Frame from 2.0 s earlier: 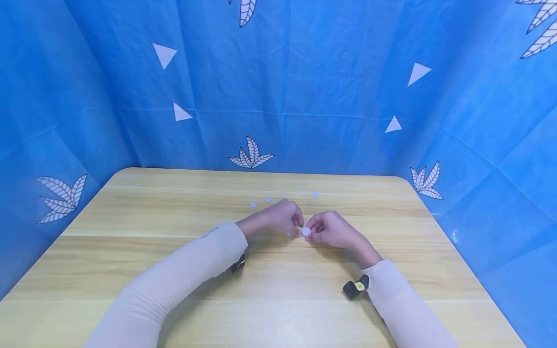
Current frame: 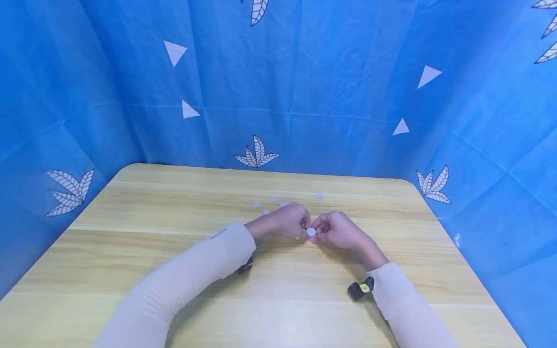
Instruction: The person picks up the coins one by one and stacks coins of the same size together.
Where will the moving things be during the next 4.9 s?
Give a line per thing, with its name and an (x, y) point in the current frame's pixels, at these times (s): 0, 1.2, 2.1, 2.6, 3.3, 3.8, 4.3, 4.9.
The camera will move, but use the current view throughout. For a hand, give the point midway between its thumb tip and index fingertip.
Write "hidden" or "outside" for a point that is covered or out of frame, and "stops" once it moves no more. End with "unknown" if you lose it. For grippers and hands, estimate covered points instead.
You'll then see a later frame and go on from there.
left hand: (305, 237) (306, 237) (306, 237) (305, 238) (306, 237) (305, 237) (300, 233) (292, 236)
right hand: (309, 238) (320, 199) (318, 195) (317, 197) (318, 196) (319, 196) (318, 197) (314, 201)

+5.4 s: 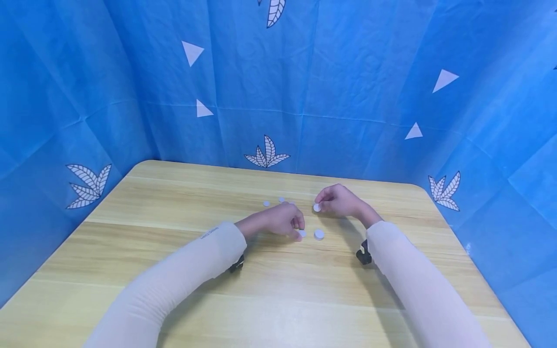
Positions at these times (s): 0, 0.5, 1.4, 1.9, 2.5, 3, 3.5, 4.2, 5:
medium silver coin: (317, 207) (313, 216) (306, 226) (304, 230) stops
left hand: (299, 236) (298, 234) (297, 235) (295, 235) (295, 235) (294, 234) (294, 234) (292, 228) (269, 198)
right hand: (315, 206) (311, 214) (307, 225) (304, 227) (303, 229) (302, 232) stops

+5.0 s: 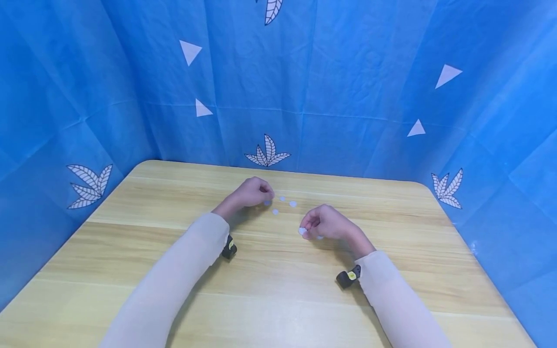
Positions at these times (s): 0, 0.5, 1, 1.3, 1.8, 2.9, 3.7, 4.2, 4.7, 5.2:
medium silver coin: (293, 204) (293, 204) (293, 204) (293, 204) (293, 204) (292, 204) (294, 203) (291, 206) (292, 213) (295, 218)
left hand: (269, 197) (269, 196) (279, 197) (283, 200) (288, 202) (290, 205) (290, 202) (287, 205) (288, 211) (289, 217)

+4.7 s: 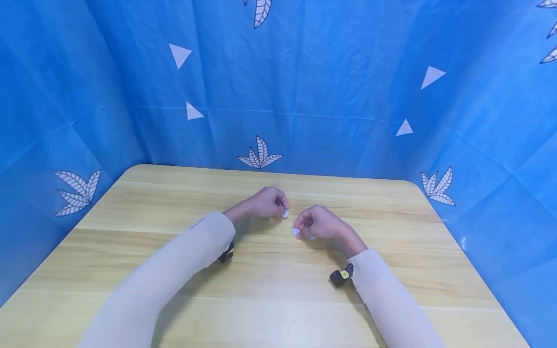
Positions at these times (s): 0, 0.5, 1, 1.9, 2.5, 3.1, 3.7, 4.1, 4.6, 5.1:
medium silver coin: (285, 214) (288, 219) (290, 225) (296, 229) stops
small silver coin: (261, 204) (261, 204) (261, 204) (261, 204) (261, 204) hidden hidden (260, 203) (260, 206) (257, 216)
left hand: (282, 213) (283, 218) (284, 225) (290, 230) (290, 230) (283, 213) (264, 200) (259, 202) (257, 207) (252, 218)

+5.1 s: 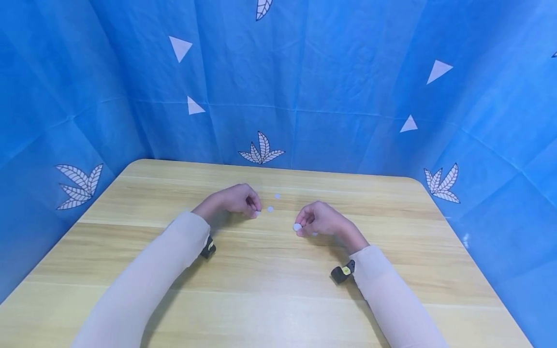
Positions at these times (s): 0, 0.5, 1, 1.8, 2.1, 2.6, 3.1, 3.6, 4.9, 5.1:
small silver coin: (258, 213) (259, 218) (262, 223) stops
left hand: (253, 214) (254, 219) (257, 224) stops
right hand: (295, 231) (294, 231) (294, 231) (293, 231) (294, 231) (293, 229) (290, 216) (280, 200) (273, 197) (273, 198)

